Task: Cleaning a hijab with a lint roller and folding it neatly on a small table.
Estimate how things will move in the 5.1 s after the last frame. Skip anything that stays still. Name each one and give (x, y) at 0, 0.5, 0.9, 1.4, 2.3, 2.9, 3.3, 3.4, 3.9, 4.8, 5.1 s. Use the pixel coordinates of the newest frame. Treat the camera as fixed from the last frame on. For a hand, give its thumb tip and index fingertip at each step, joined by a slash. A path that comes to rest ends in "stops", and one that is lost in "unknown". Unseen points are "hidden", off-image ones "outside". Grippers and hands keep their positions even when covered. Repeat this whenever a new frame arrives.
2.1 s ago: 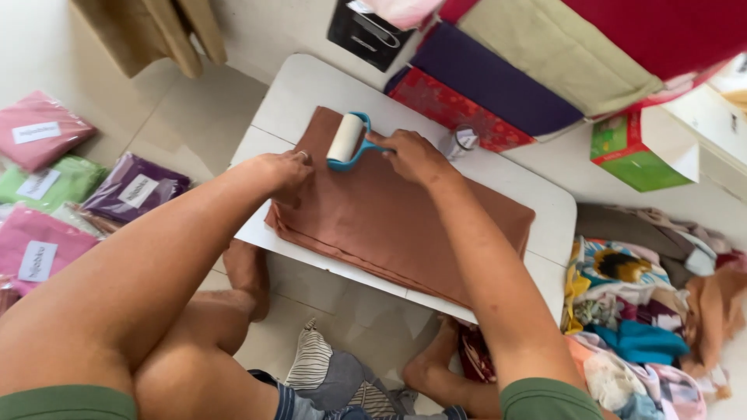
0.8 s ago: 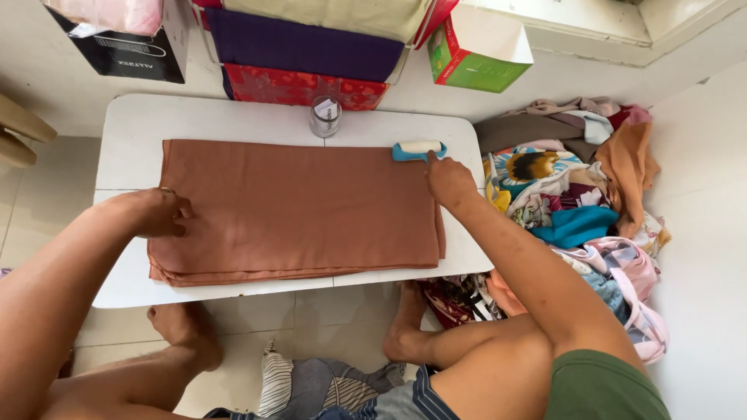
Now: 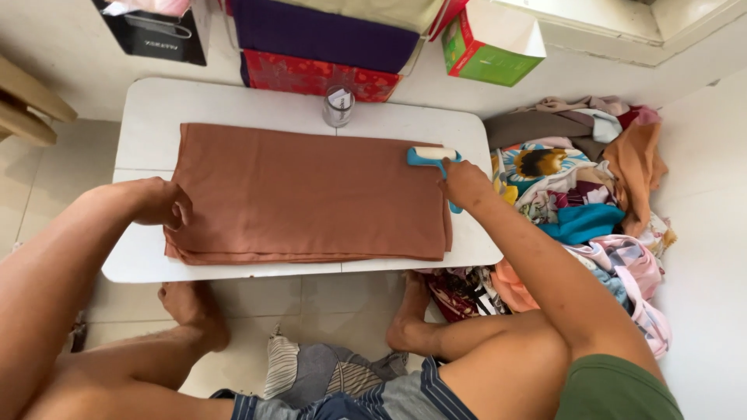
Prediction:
blue-handled lint roller: (435, 160) (427, 249) (412, 220) (347, 217) (264, 220) (456, 185) (429, 179) (428, 176) (440, 169) (445, 188) (414, 205)
left hand: (169, 227)/(187, 224) (167, 251)/(184, 249) (165, 257)/(181, 249) (165, 269)/(178, 251) (164, 235)/(172, 217) (168, 228)/(181, 227) (182, 236)/(195, 232) (183, 239)/(194, 234) (188, 246)/(192, 238) (182, 227)/(189, 223) (179, 221)/(190, 162)
right hand: (444, 182)/(449, 169) (437, 242)/(444, 235) (441, 220)/(423, 211) (372, 221)/(358, 212) (300, 230)/(279, 215) (481, 210)/(476, 185) (432, 213)/(445, 210) (431, 214)/(445, 210) (440, 209)/(449, 200) (467, 202)/(465, 186) (438, 209)/(427, 193)

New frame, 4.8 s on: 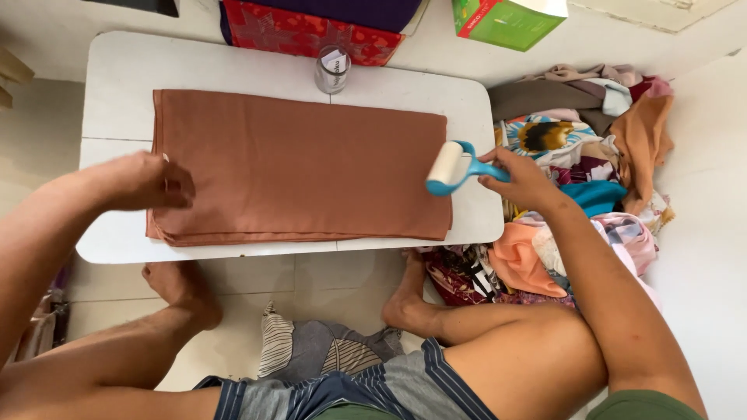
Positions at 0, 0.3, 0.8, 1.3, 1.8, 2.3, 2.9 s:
blue-handled lint roller: (459, 168) (425, 186) (252, 166) (210, 165) (216, 133) (160, 105) (388, 118)
left hand: (174, 206)/(182, 202) (171, 199)/(179, 134) (164, 196)/(162, 141) (153, 180)/(147, 137) (157, 185)/(157, 149) (158, 192)/(166, 162) (168, 200)/(160, 162)
right hand: (482, 184)/(480, 166) (450, 191)/(439, 173) (277, 168)/(263, 154) (238, 168)/(219, 152) (248, 132)/(228, 117) (192, 103)/(171, 88) (414, 118)/(402, 105)

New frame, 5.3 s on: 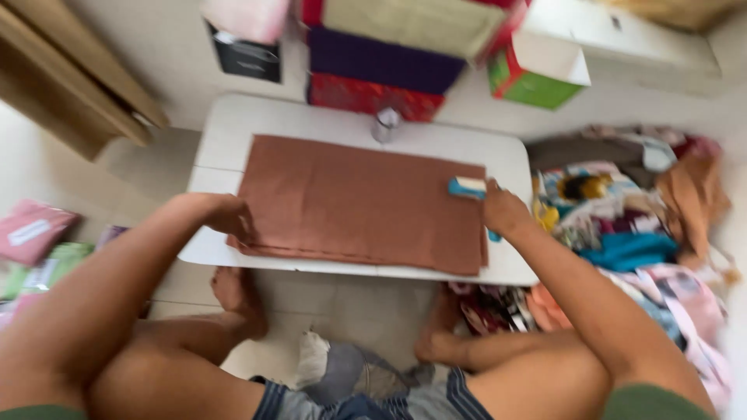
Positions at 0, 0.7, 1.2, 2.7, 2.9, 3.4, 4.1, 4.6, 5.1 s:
blue-handled lint roller: (472, 190) (454, 232) (375, 215) (362, 180) (298, 160) (328, 175) (509, 155) (561, 87) (546, 74)
left hand: (245, 243)/(247, 235) (243, 249)/(251, 238) (242, 209)/(246, 207) (239, 206)/(240, 196) (241, 209)/(242, 191) (239, 224)/(238, 212) (250, 199)/(247, 191) (313, 202)/(316, 196) (457, 185)/(467, 196)
right hand: (486, 201)/(495, 185) (474, 235)/(473, 221) (380, 218)/(373, 206) (362, 182)/(362, 175) (297, 163)/(295, 156) (335, 174)/(329, 166) (548, 174)/(547, 149) (575, 89)/(605, 71) (505, 260)/(507, 262)

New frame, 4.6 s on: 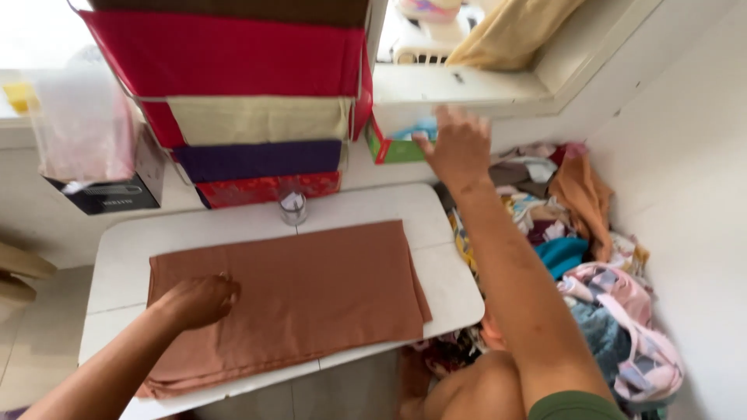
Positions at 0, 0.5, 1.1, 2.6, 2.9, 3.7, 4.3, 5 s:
brown folded hijab: (286, 299) (286, 299) (277, 319) (296, 295) (294, 292) (279, 276) (286, 315) (289, 280)
blue-handled lint roller: (420, 128) (403, 119) stops
left hand: (227, 306)/(230, 298) (364, 240)/(377, 246) (399, 222)/(399, 226) (174, 262)/(184, 239) (161, 261)/(168, 252) (145, 356)/(148, 357) (184, 331)/(183, 311) (216, 294)/(209, 249)
right hand: (418, 136)/(434, 117) (429, 294)/(433, 295) (429, 311)/(431, 312) (379, 227)/(371, 213) (394, 217)/(391, 217) (420, 286)/(414, 286) (379, 280)/(384, 261) (366, 245)/(364, 210)

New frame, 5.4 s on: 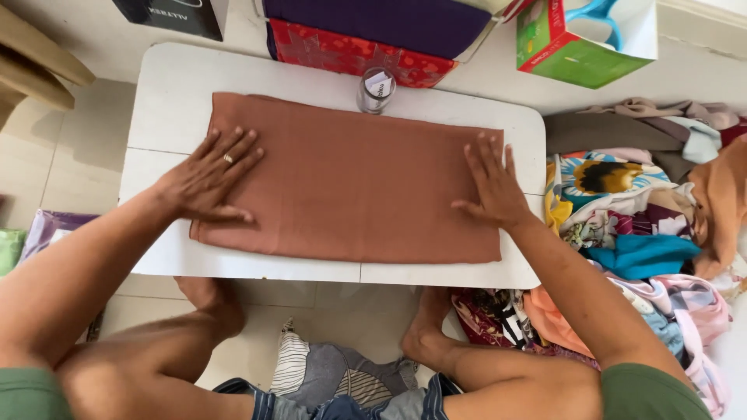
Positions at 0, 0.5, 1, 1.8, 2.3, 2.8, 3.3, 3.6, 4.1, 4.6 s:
blue-handled lint roller: (596, 15) (596, 15) (596, 15) (697, 7) (476, 240) (496, 245) (492, 148) (482, 172) (470, 153) (389, 130)
left hand: (252, 220)/(259, 150) (239, 196)/(248, 132) (220, 154)/(223, 165) (223, 206)/(227, 199) (215, 233)/(229, 229) (218, 240)/(224, 231) (232, 209)/(253, 177) (234, 207)/(250, 182) (224, 216)/(235, 175) (223, 219)/(231, 175)
right hand: (451, 208)/(466, 149) (525, 220)/(532, 167) outside (723, 94)/(730, 52) (511, 253)/(501, 242) (530, 265)/(531, 243) (510, 186)/(516, 166) (505, 195)/(514, 200) (513, 167)/(490, 144) (420, 132)/(394, 118)

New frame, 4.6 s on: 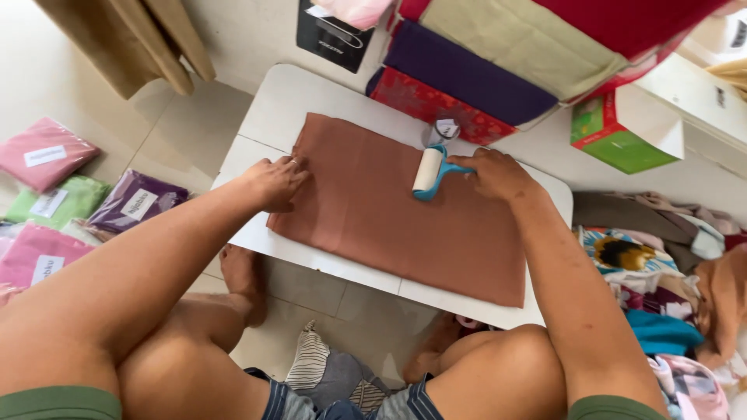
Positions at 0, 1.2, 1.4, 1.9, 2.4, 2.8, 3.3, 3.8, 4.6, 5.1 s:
blue-handled lint roller: (437, 170) (327, 138) (325, 142) (456, 210) (522, 252) (535, 276) (465, 256) (342, 204) (406, 243) (529, 300)
left hand: (290, 208)/(306, 174) (309, 219)/(317, 202) (309, 222)/(315, 206) (310, 215)/(308, 209) (292, 204)/(305, 186) (275, 226)/(281, 220) (287, 197)/(285, 193) (284, 181)/(285, 170) (291, 213)/(300, 201) (283, 209)/(290, 198)
right hand: (469, 175)/(450, 160) (362, 151)/(343, 133) (362, 160)/(342, 139) (491, 231)/(480, 210) (559, 280)/(544, 253) (572, 297)/(549, 270) (501, 277)/(482, 256) (374, 214)/(350, 196) (445, 269)/(427, 245) (567, 324)/(547, 298)

